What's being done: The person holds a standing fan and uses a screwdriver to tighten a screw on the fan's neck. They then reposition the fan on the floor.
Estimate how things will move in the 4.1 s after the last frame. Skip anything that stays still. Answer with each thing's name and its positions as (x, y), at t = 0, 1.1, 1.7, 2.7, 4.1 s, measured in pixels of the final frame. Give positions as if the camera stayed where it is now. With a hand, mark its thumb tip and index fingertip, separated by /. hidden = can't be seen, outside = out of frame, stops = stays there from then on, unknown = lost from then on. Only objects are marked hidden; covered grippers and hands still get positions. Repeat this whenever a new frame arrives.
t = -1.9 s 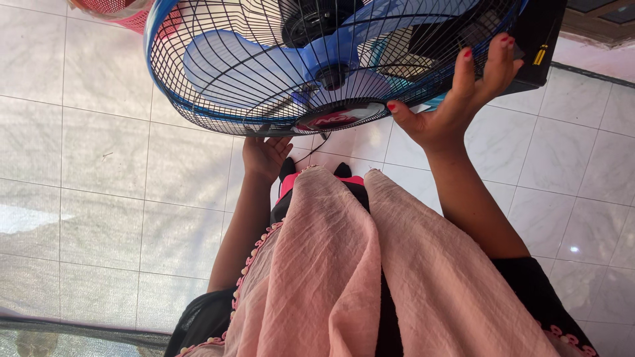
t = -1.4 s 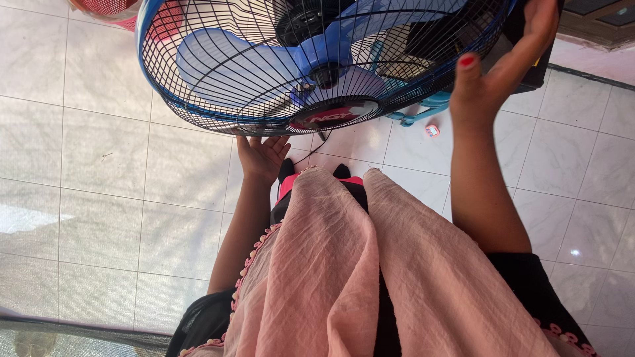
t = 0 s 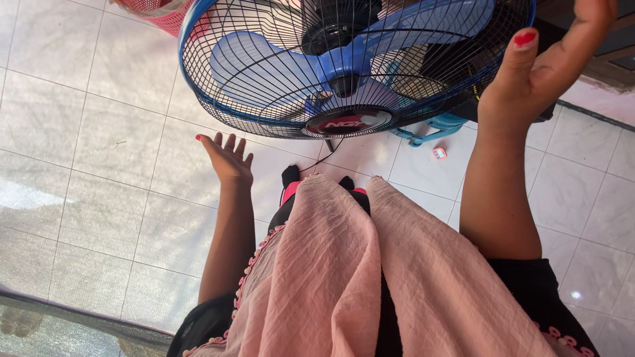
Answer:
blue and black standing fan: (342, 67) (342, 67) (342, 67) (342, 67) (234, 137)
yellow and black screwdriver: (556, 82) (556, 82) hidden (514, 116) (258, 87)
left hand: (200, 138)/(218, 134) (326, 161)/(326, 154) (378, 161)/(375, 141) (393, 159)/(392, 141) (153, 99)/(131, 53)
right hand: (512, 53)/outside (408, 143)/(434, 124) (493, 189)/(506, 186) (474, 139)/(478, 127) (328, 75)/(317, 72)

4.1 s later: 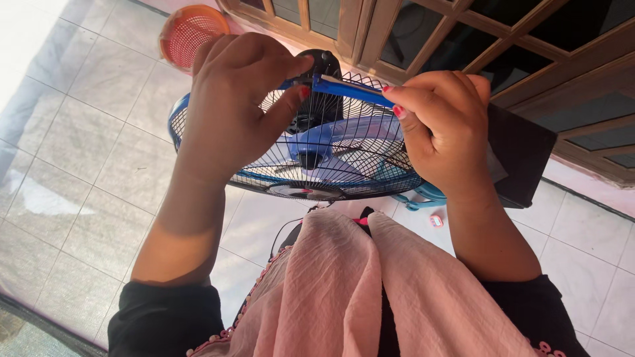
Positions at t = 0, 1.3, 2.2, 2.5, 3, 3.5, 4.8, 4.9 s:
yellow and black screwdriver: (377, 90) (367, 104) (372, 111) (376, 107) (393, 104) (397, 111) (397, 103) (400, 103)
left hand: (294, 97)/(302, 68) (293, 107)/(293, 87) (298, 106)/(299, 87) (300, 106)/(302, 88) stops
right hand: (396, 101)/(392, 97) (384, 105)/(379, 103) (383, 114)/(381, 108) (388, 108)/(384, 103) (392, 106)/(392, 96) (401, 118)/(409, 101) (404, 98)/(407, 94) (404, 97)/(402, 93)

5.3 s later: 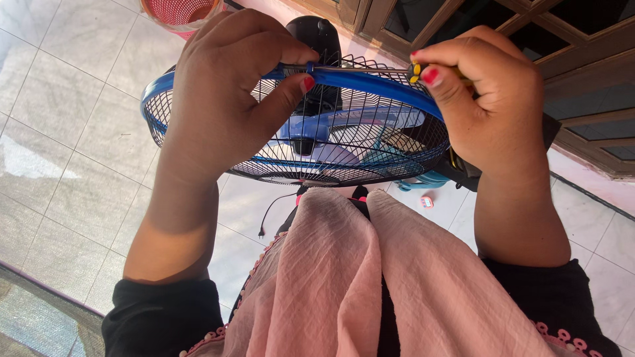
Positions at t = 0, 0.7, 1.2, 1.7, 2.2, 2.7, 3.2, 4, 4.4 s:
yellow and black screwdriver: (410, 72) (418, 77) (416, 77) (413, 82) (410, 83) (411, 80) (407, 89) (407, 83) (411, 90)
right hand: (419, 69)/(425, 57) (429, 94)/(448, 69) (423, 102)/(449, 72) (430, 102)/(446, 72) (412, 98)/(432, 75) (416, 89)/(428, 77) (410, 98)/(419, 80) (418, 103)/(442, 79) (426, 97)/(437, 81)

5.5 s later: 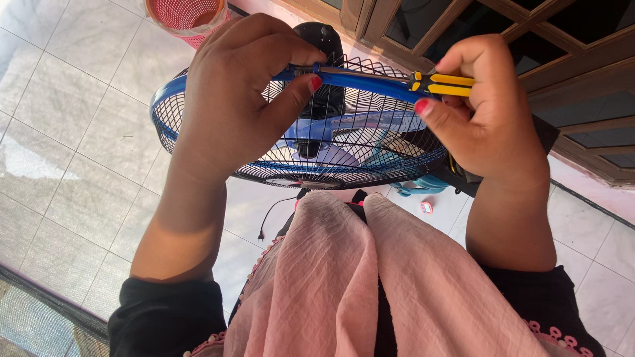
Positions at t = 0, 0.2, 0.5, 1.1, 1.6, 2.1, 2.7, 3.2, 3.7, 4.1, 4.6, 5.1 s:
yellow and black screwdriver: (412, 81) (411, 83) (416, 81) (419, 79) (417, 81) (424, 74) (423, 71) (420, 68) (418, 69) (416, 68) (415, 76) (415, 81)
left hand: (305, 84)/(308, 63) (302, 85)/(305, 62) (306, 87)/(309, 65) (305, 88)/(308, 66) (303, 82)/(307, 66) (312, 72)/(315, 53) (315, 70)/(315, 44) (312, 68)/(309, 48) (309, 69)/(307, 53) (310, 75)/(308, 58) (304, 79)/(307, 62) (305, 81)/(305, 65)
right hand: (420, 104)/(442, 75) (419, 88)/(429, 78) (423, 98)/(446, 67) (433, 92)/(450, 67) (422, 93)/(445, 71) (431, 89)/(456, 61) (427, 86)/(453, 60) (427, 87)/(450, 61) (425, 97)/(451, 61) (436, 65)/(426, 60) (432, 77)/(426, 68) (422, 81)/(428, 76)

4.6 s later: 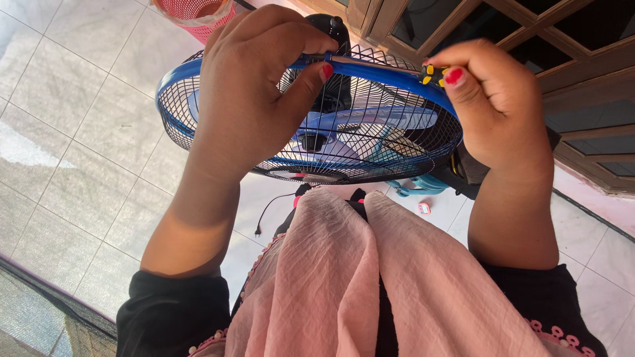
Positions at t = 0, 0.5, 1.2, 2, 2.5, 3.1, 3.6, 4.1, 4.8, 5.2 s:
yellow and black screwdriver: (427, 74) (426, 80) (425, 81) (421, 79) (424, 82) (422, 78) (425, 80) (425, 84) stops
right hand: (444, 76)/(437, 68) (433, 80)/(438, 76) (428, 103)/(456, 71) (431, 100)/(447, 73) (447, 83)/(435, 79) (434, 96)/(444, 77) (429, 95)/(450, 73) (433, 93)/(434, 85) (424, 94)/(444, 79) (430, 99)/(440, 80)

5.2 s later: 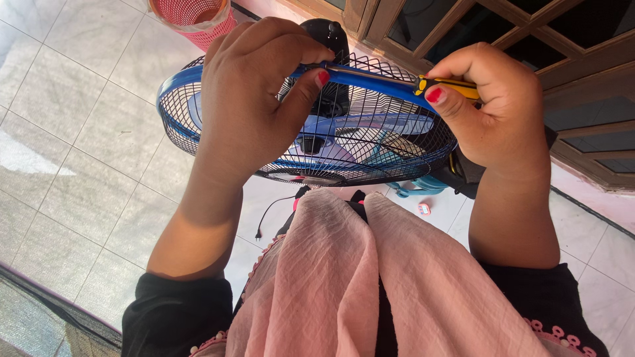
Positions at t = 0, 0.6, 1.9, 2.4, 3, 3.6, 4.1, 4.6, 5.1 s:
yellow and black screwdriver: (420, 85) (420, 86) (417, 86) (419, 90) (426, 83) (425, 85) (426, 92) (424, 97) (419, 96)
left hand: (318, 78)/(323, 56) (318, 79)/(321, 61) (316, 74)/(317, 61) (316, 78)/(320, 62) (319, 82)/(322, 64) (325, 86)/(325, 69) stops
right hand: (426, 97)/(436, 78) (430, 91)/(436, 89) (426, 89)/(426, 82) (431, 105)/(434, 86) (424, 92)/(441, 78) (421, 99)/(448, 81) (434, 101)/(438, 88) (439, 88)/(431, 97) (412, 110)/(433, 91)

